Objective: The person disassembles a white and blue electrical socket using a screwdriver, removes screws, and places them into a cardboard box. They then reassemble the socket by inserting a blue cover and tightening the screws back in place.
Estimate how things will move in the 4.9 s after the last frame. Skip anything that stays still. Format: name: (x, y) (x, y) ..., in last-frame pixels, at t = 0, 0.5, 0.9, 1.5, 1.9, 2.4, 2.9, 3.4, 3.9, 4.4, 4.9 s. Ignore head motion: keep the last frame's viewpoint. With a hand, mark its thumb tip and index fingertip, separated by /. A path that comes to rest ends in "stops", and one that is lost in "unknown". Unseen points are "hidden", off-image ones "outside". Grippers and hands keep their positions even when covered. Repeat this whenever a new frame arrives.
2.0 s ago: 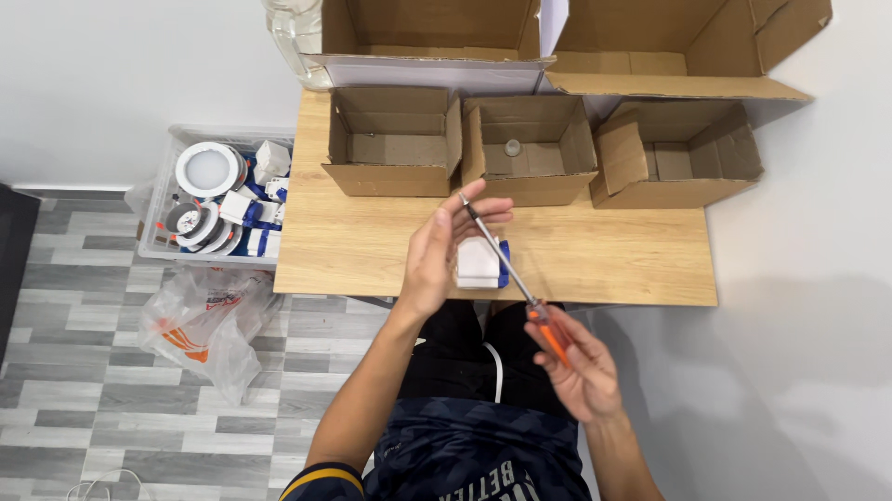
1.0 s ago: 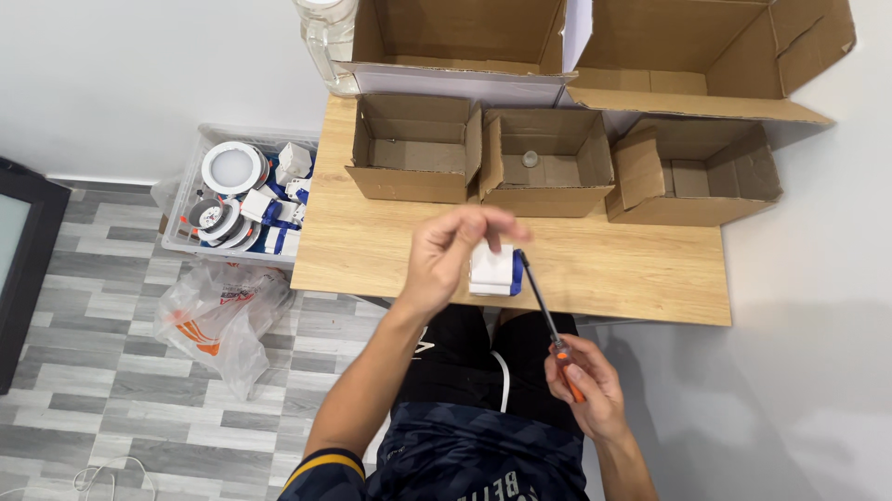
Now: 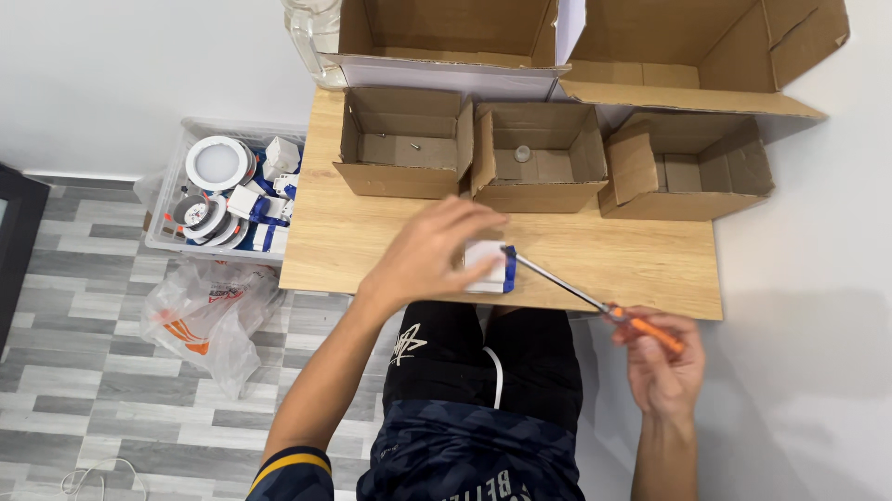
orange-handled screwdriver: (602, 306) (636, 297) (630, 299) (625, 305) (621, 304) (620, 302) (618, 295) (619, 294) (618, 298) stops
left hand: (500, 261)/(505, 223) (505, 299)/(515, 255) (524, 287)/(521, 260) (521, 287)/(525, 266) (521, 288)/(525, 265) (520, 287)/(526, 267) (519, 287)/(527, 267) (520, 287)/(528, 267) (515, 283)/(527, 266) stops
right hand: (643, 343)/(653, 325) (705, 314)/(709, 306) (698, 315)/(704, 308) (691, 317)/(696, 310) (691, 312)/(694, 307) (695, 296)/(678, 313) (677, 302)/(684, 296) (674, 311)/(675, 305) (672, 301)/(676, 290) (662, 322)/(679, 288) (668, 306)/(661, 300)

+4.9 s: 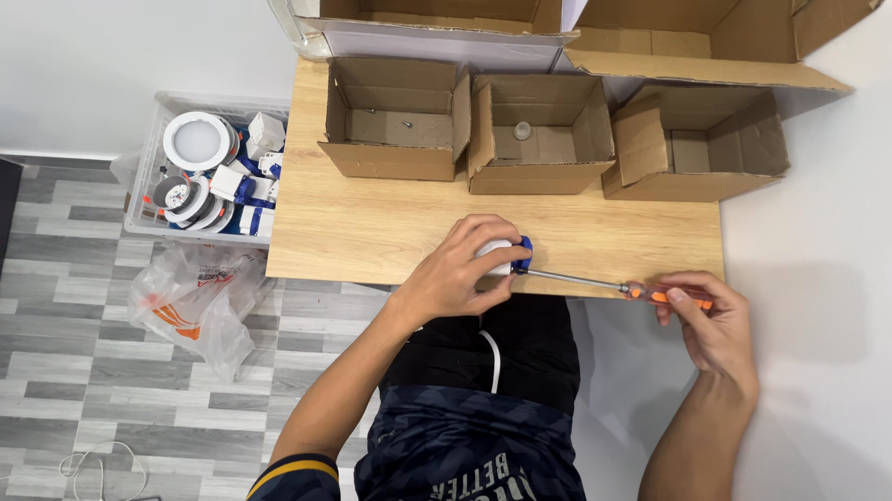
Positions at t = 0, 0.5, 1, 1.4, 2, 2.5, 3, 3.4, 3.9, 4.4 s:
right hand: (672, 292)/(665, 285) (664, 308)/(689, 280) (679, 284)/(680, 279) (658, 303)/(682, 268) (675, 294)/(683, 281) (674, 276)/(668, 287) (666, 300)/(695, 267) (679, 270)/(673, 280) (674, 297)/(696, 281) (679, 278)/(671, 275)

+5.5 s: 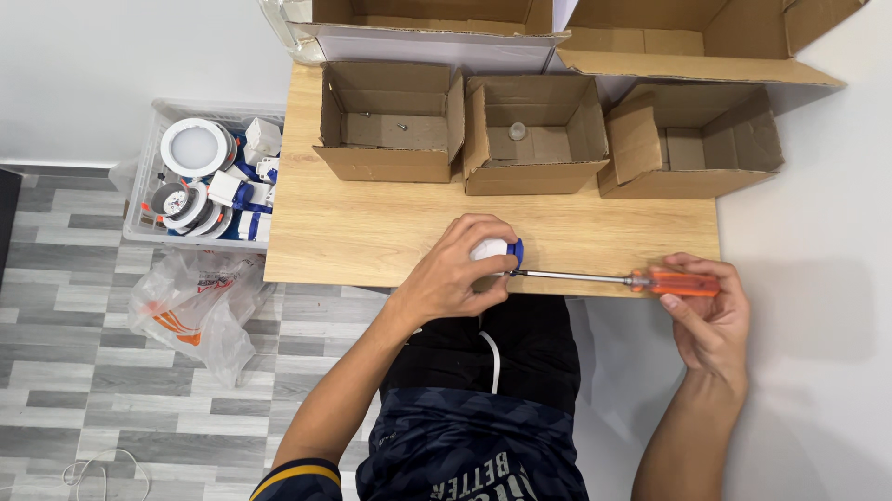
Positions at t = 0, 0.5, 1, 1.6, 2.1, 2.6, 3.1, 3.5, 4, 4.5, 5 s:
orange-handled screwdriver: (619, 280) (622, 290) (630, 294) (629, 280) (643, 280) (635, 284) (628, 285) (623, 283) (616, 282) (614, 284) (612, 290)
small metal screw: (503, 274) (505, 276) (497, 250) (409, 126) stops
left hand: (506, 274)/(512, 268) (509, 276)/(511, 270) (498, 255)/(496, 249) (464, 189)/(470, 156) (499, 284)/(512, 235) (522, 279)/(518, 242) (517, 274)/(523, 249) (513, 272)/(527, 249) stops
right hand: (667, 300)/(689, 273) (673, 304)/(688, 289) (685, 308)/(702, 297) (671, 308)/(689, 288) (697, 295)/(720, 281) (696, 292)/(708, 287) (688, 292)/(699, 287) (680, 288)/(692, 285) (680, 280)/(684, 292) (672, 298)/(677, 291) (676, 278)/(644, 292)

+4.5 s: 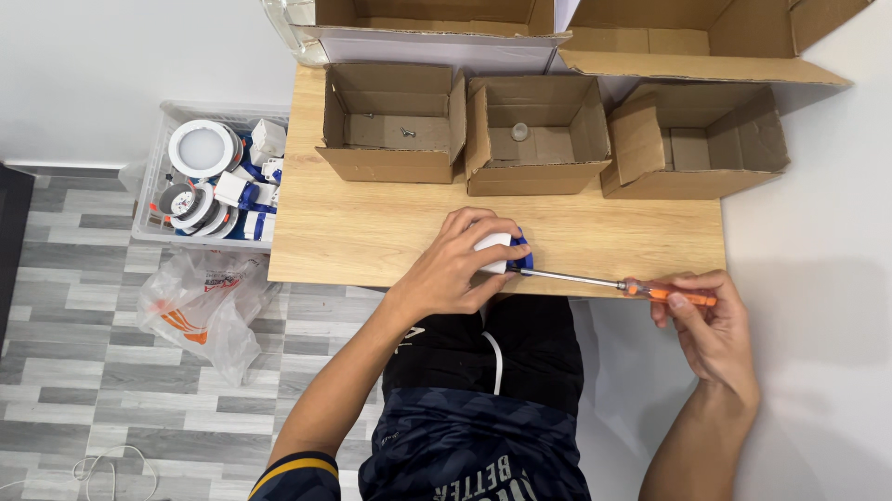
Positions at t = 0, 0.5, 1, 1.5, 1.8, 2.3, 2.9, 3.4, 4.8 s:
right hand: (675, 300)/(680, 293) (678, 280)/(646, 293) (656, 308)/(669, 307) (664, 290)/(659, 292) (663, 312)/(677, 303) (667, 292)/(647, 289) (683, 288)/(664, 268) (666, 310)/(683, 287) (670, 283)/(651, 287)

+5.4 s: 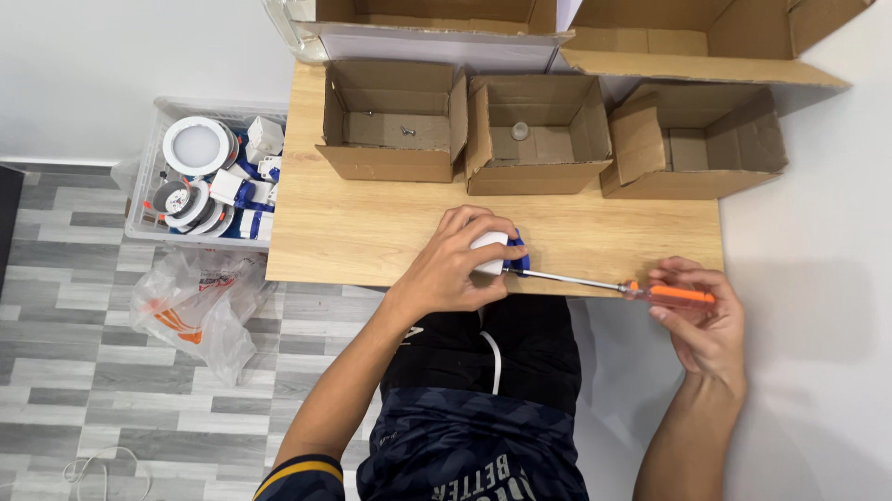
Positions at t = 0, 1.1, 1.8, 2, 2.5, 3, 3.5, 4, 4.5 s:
orange-handled screwdriver: (615, 287) (615, 289) (628, 287) (637, 285) (640, 249) (598, 243) (600, 249) (600, 238) (600, 238)
white socket housing: (488, 252) (488, 250) (484, 240) (482, 243) (478, 239) (480, 234) stops
blue socket cover with black insert: (517, 253) (514, 254) (510, 239) (508, 239) (503, 239) (507, 238) (507, 238) (508, 229) (507, 239)
small metal screw: hidden hidden (514, 261) (518, 256) (509, 248) (402, 113) (419, 132) stops
left hand: (505, 273)/(524, 255) (502, 273)/(516, 254) (504, 262)/(502, 264) (499, 258)/(496, 261) (499, 254)/(498, 248) (392, 113)/(389, 118) (468, 204)/(473, 203) (497, 230)/(489, 198) (480, 226)/(484, 204)
right hand: (654, 315)/(678, 282) (654, 313)/(672, 304) (671, 302)/(694, 290) (687, 307)/(711, 303) (684, 268)/(705, 270) (634, 258)/(652, 257) (633, 260)/(647, 251) (496, 258)/(506, 194) (493, 263)/(507, 207)

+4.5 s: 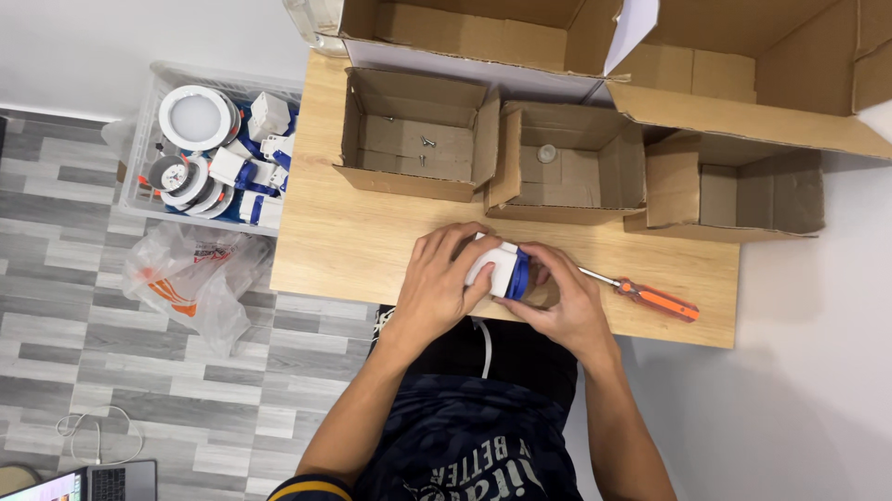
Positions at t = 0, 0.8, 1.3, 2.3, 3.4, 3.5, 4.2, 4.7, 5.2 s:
orange-handled screwdriver: (613, 283) (613, 283) (613, 283) (615, 309) (584, 323) (583, 324) (575, 341) stops
white socket housing: (491, 267) (488, 272) (427, 249) stops
blue socket cover with black insert: (519, 276) (544, 285) (577, 293) (502, 272) (502, 289) stops
left hand: (493, 265)/(499, 240) (514, 291)/(520, 256) (605, 344)/(565, 269) (534, 284)/(511, 247) (529, 300)/(520, 277) (529, 303)/(520, 281) (526, 308)/(519, 293) (516, 306)/(514, 285) (516, 305)/(515, 286)
right hand: (502, 297)/(523, 245) (522, 311)/(566, 259) (534, 312)/(608, 281) (619, 320)/(617, 301) (604, 341)/(587, 322) (607, 345)/(589, 329) (594, 372)/(576, 336) (600, 358)/(580, 339) (590, 364)/(571, 338)

